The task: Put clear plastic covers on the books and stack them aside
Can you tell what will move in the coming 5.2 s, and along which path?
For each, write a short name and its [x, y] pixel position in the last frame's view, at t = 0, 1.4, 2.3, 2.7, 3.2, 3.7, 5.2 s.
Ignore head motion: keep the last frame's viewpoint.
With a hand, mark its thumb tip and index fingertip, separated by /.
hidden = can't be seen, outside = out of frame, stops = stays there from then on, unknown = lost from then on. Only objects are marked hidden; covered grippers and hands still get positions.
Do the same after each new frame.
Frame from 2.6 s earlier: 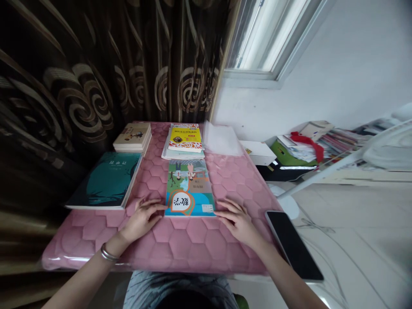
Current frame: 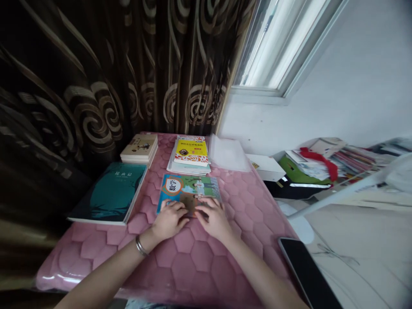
blue illustrated math textbook: [190, 194] [191, 196] [191, 196] [191, 196] [191, 196] [190, 196] [197, 216]
left hand: [189, 218]/[190, 214] [163, 216]/[168, 214] [161, 212]/[164, 214] [155, 211]/[161, 213] [146, 213]/[160, 212] [202, 228]/[203, 210] [176, 210]/[179, 213]
right hand: [199, 211]/[196, 209] [224, 221]/[218, 217] [218, 216]/[217, 219] [226, 217]/[222, 219] [237, 218]/[224, 216] [197, 184]/[194, 179] [217, 205]/[214, 211]

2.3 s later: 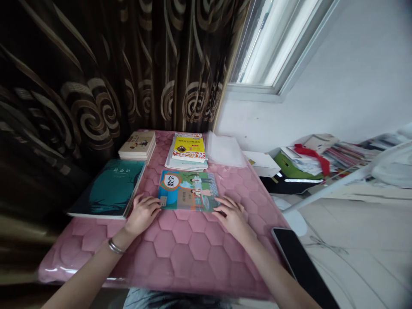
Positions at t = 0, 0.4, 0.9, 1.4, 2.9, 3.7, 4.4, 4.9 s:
blue illustrated math textbook: [189, 191] [189, 191] [189, 191] [187, 190] [194, 209] [192, 200] [196, 179] [194, 176]
left hand: [159, 207]/[162, 208] [154, 205]/[159, 208] [144, 208]/[159, 207] [199, 221]/[199, 203] [174, 204]/[177, 207] [182, 189]/[178, 188] [174, 182]/[174, 182] [180, 166]/[177, 170]
right hand: [214, 209]/[214, 212] [222, 210]/[219, 212] [232, 210]/[220, 209] [194, 179]/[191, 174] [214, 199]/[211, 205] [211, 189]/[209, 192] [216, 186]/[213, 184] unknown

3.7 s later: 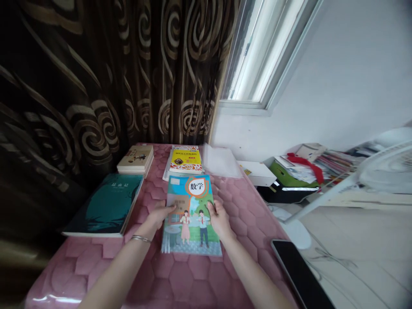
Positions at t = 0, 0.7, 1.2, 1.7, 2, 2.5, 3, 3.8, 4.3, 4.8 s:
blue illustrated math textbook: [191, 214] [194, 192] [192, 190] [190, 188] [195, 187] [194, 179] [189, 215] [189, 215] [188, 216] [151, 202]
left hand: [180, 202]/[176, 201] [173, 196]/[173, 196] [178, 179]/[176, 183] [177, 180]/[173, 182] [173, 181]/[173, 179] [171, 181]/[171, 178] unknown
right hand: [209, 202]/[207, 205] [214, 199]/[211, 196] unknown

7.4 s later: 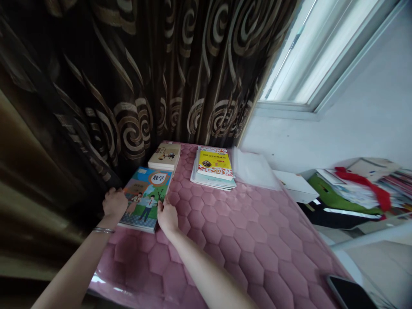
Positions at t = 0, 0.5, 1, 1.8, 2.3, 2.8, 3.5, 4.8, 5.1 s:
clear plastic book cover: [254, 169] [254, 169] [254, 169] [255, 166] [259, 187] [251, 246] [253, 244] [228, 235] [229, 239]
left hand: [123, 194]/[122, 195] [133, 198]/[129, 186] [150, 198]/[151, 193] [204, 206]/[204, 196] [204, 205]/[204, 197] [206, 208]/[208, 202] [227, 241]/[227, 229] [174, 213]/[175, 215] [176, 214]/[172, 208]
right hand: [161, 203]/[163, 198] [158, 205]/[163, 197] [227, 221]/[221, 213] [241, 178]/[238, 173] [261, 205]/[250, 204] [237, 282]/[233, 282] [277, 239]/[277, 245] [274, 232]/[280, 247] [279, 234]/[285, 249]

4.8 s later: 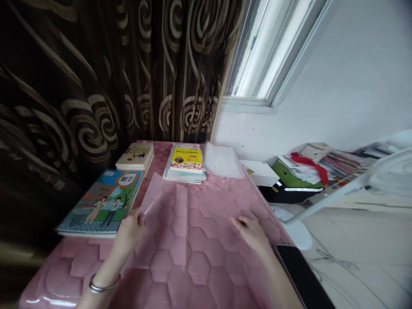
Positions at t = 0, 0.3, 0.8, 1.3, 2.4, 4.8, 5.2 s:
yellow book with red patterned borders: [187, 157] [187, 157] [187, 157] [187, 157] [186, 158] [218, 225] [219, 226]
left hand: [140, 215]/[143, 217] [144, 215]/[141, 210] [195, 232]/[197, 215] [202, 238]/[202, 217] [187, 227]/[183, 210] [193, 267]/[193, 221] [192, 274]/[192, 222]
right hand: [232, 218]/[237, 230] [237, 219]/[242, 231] [237, 219]/[238, 227] [237, 220]/[238, 228] [195, 161]/[196, 163] [229, 218]/[233, 227] [231, 219]/[234, 229]

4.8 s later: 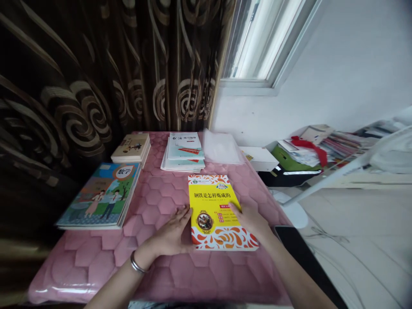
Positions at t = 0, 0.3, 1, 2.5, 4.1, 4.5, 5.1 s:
clear plastic book cover: [189, 215] [189, 215] [189, 215] [189, 215] [188, 190] [188, 201] [191, 205]
yellow book with red patterned borders: [218, 211] [218, 212] [219, 214] [217, 214] hidden [188, 234] [193, 232]
left hand: [194, 252]/[192, 209] [193, 257]/[192, 210] [192, 260]/[193, 211] [190, 252]/[190, 212] [180, 156]/[184, 159] [179, 169]/[184, 164] [166, 261]/[164, 230]

